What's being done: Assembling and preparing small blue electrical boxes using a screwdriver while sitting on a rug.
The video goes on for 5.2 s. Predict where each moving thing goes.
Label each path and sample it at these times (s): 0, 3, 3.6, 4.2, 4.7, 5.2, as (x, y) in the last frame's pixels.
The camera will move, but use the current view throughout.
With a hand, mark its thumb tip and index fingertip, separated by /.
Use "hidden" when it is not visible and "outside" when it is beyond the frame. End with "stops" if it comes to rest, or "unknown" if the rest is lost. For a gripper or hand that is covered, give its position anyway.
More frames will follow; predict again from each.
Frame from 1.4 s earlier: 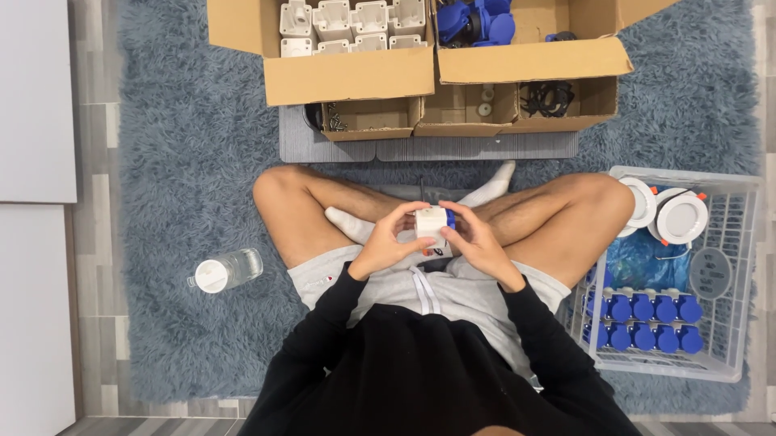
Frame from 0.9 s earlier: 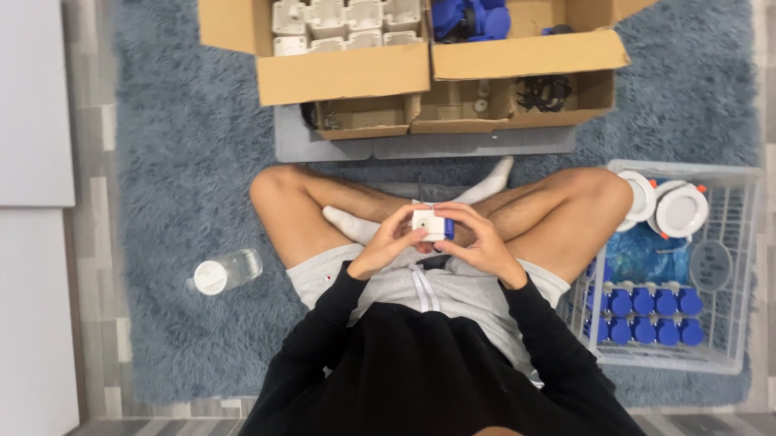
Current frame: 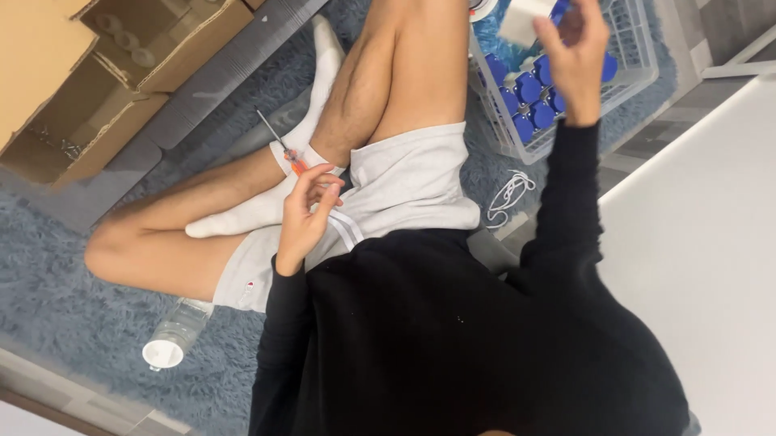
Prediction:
white socket box with blue lid: (531, 18) (512, 66) stops
orange-handled screwdriver: (285, 149) (272, 179) stops
blue socket cover with black insert: hidden hidden hidden outside (194, 132) (214, 114)
right hand: (538, 19)/outside (392, 5)/outside (396, 3)/outside (408, 1)/outside outside outside

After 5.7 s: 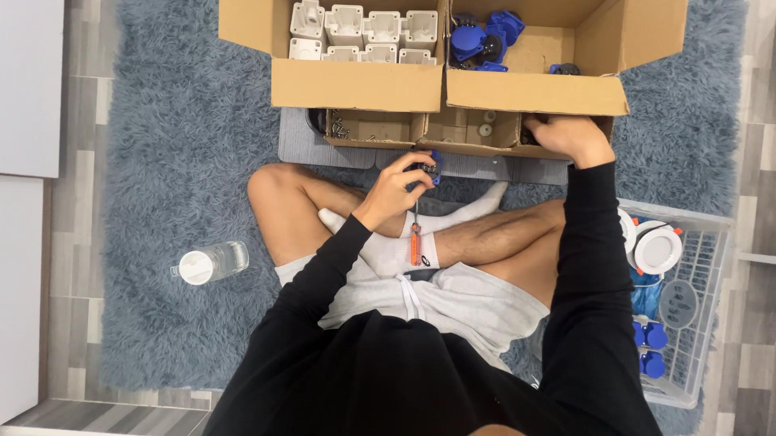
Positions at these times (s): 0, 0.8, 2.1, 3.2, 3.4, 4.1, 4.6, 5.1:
black rubber gasket: hidden (544, 121) (445, 197) (444, 192) (444, 182) (442, 177) stops
left hand: (428, 184)/(429, 188) (424, 187)/(427, 190) (441, 199)/(446, 192) (430, 190)/(435, 190) (431, 187)/(435, 186) (430, 185)/(433, 184) stops
right hand: (521, 119)/(542, 120) (544, 110)/(551, 102) (456, 196)/(454, 188) (454, 196)/(454, 192) (455, 192)/(456, 188) (453, 185)/(453, 182) (451, 184)/(450, 182) (451, 178)/(449, 176)

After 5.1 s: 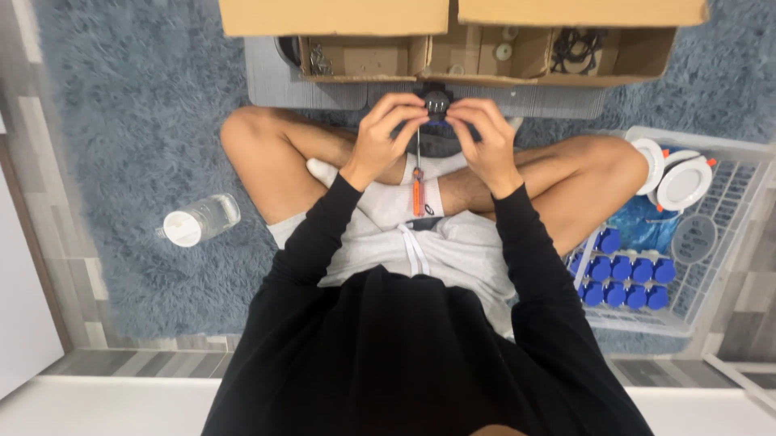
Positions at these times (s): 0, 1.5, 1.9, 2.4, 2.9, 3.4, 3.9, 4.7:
blue socket cover with black insert: (436, 105) (437, 108) (432, 113) (430, 115) (433, 123) (437, 132) (443, 138) (377, 137)
black rubber gasket: (436, 109) (437, 109) (433, 114) (431, 116) (434, 124) (437, 133) (444, 139) (381, 138)
left hand: (422, 118)/(426, 116) (425, 121)/(427, 121) (428, 130)/(407, 122) (432, 134)/(410, 110) (432, 140)/(409, 119) (436, 145)/(415, 126) (449, 161)/(433, 120) (365, 128)/(362, 134)
right hand: (451, 115)/(448, 112) (449, 122)/(448, 122) (453, 130)/(449, 125) (443, 132)/(443, 134) (462, 116)/(459, 107) (455, 124)/(457, 116) (462, 128)/(464, 116) outside

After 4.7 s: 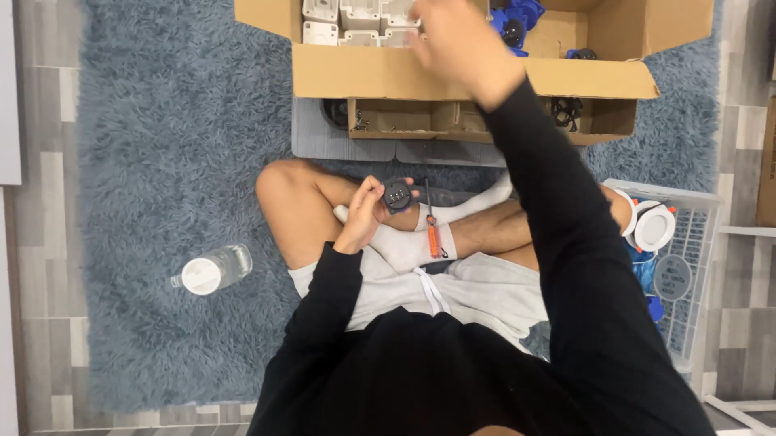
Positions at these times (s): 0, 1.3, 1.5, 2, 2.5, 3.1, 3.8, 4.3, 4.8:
blue socket cover with black insert: (396, 195) (397, 183) (398, 182) (416, 179) (470, 216) (472, 214) (408, 203) (398, 207) (401, 211)
white plastic box housing: hidden (415, 5) (457, 49) (491, 179) (484, 215) (481, 214) (418, 202) (411, 205) (412, 209)
left hand: (381, 188)/(379, 193) (387, 183)/(378, 180) (397, 188)/(382, 181) (425, 196)/(411, 169) (483, 236)/(489, 216) (484, 238)/(486, 201) (430, 202)/(416, 170) (412, 198)/(408, 181) (414, 201)/(411, 187)
right hand: (418, 31)/(423, 23) (455, 2)/(456, 31) (475, 70)/(469, 61) (483, 195)/(507, 161) (461, 234)/(478, 185) (461, 230)/(486, 182) (479, 160)/(480, 125) (457, 107)/(463, 108) (444, 108)/(462, 99)

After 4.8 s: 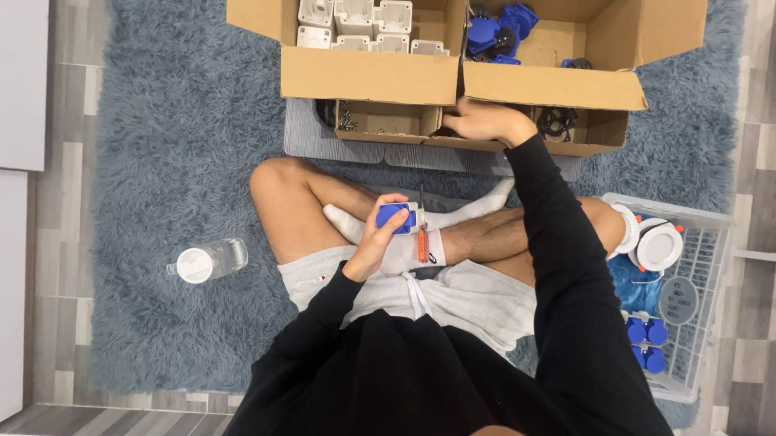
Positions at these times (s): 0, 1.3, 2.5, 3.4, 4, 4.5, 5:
blue socket cover with black insert: (394, 218) (408, 222) (444, 257) (436, 263) (430, 221) (446, 231) (444, 186)
white plastic box housing: (405, 217) (416, 221) (440, 235) (444, 244) (433, 209) (439, 229) (443, 192)
left hand: (407, 209)/(406, 196) (417, 213)/(416, 198) (461, 263)/(445, 221) (440, 267)/(458, 249) (451, 242)/(442, 198) (445, 247)/(457, 209) (449, 206)/(442, 167)
right hand: (435, 118)/(458, 112) (443, 229)/(437, 219) (455, 222)/(448, 226) (446, 212)/(455, 241) (448, 227)/(439, 202) (456, 217)/(449, 203) (440, 247)/(424, 236)

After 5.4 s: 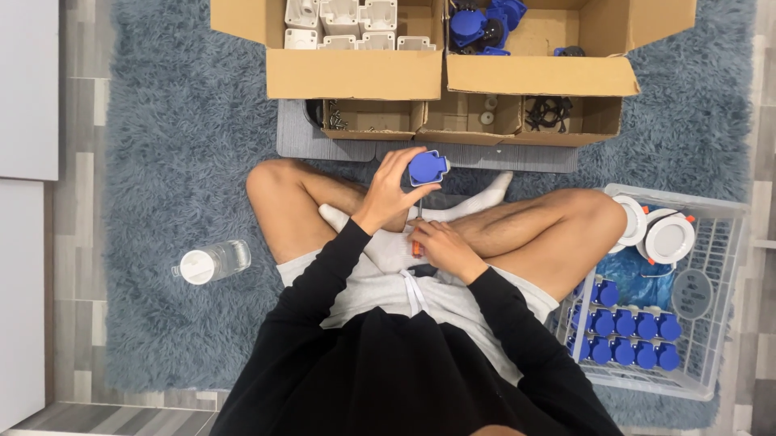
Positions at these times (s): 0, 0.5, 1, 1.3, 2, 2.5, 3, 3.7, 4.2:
orange-handled screwdriver: (418, 226) (454, 213) (478, 154) (380, 110) (357, 103) (417, 119) (456, 124) (484, 128) (489, 134)
small metal screw: hidden hidden hidden hidden hidden (361, 116) (378, 111) (387, 114) (388, 121)
left hand: (437, 186)/(424, 149) (435, 182)/(418, 146) (434, 178)/(415, 144) (432, 182)/(411, 146) (428, 184)/(407, 149) (380, 122)/(369, 103) (376, 111)/(379, 105) (380, 122)/(380, 119) (377, 126)/(375, 121)
right hand: (427, 247)/(411, 240) (462, 221)/(473, 194) (565, 176)/(601, 172) (455, 134)/(477, 123) (430, 133)/(449, 120) (477, 137)/(501, 126) (505, 135)/(531, 127) (535, 139)/(559, 128) (541, 144)/(563, 133)

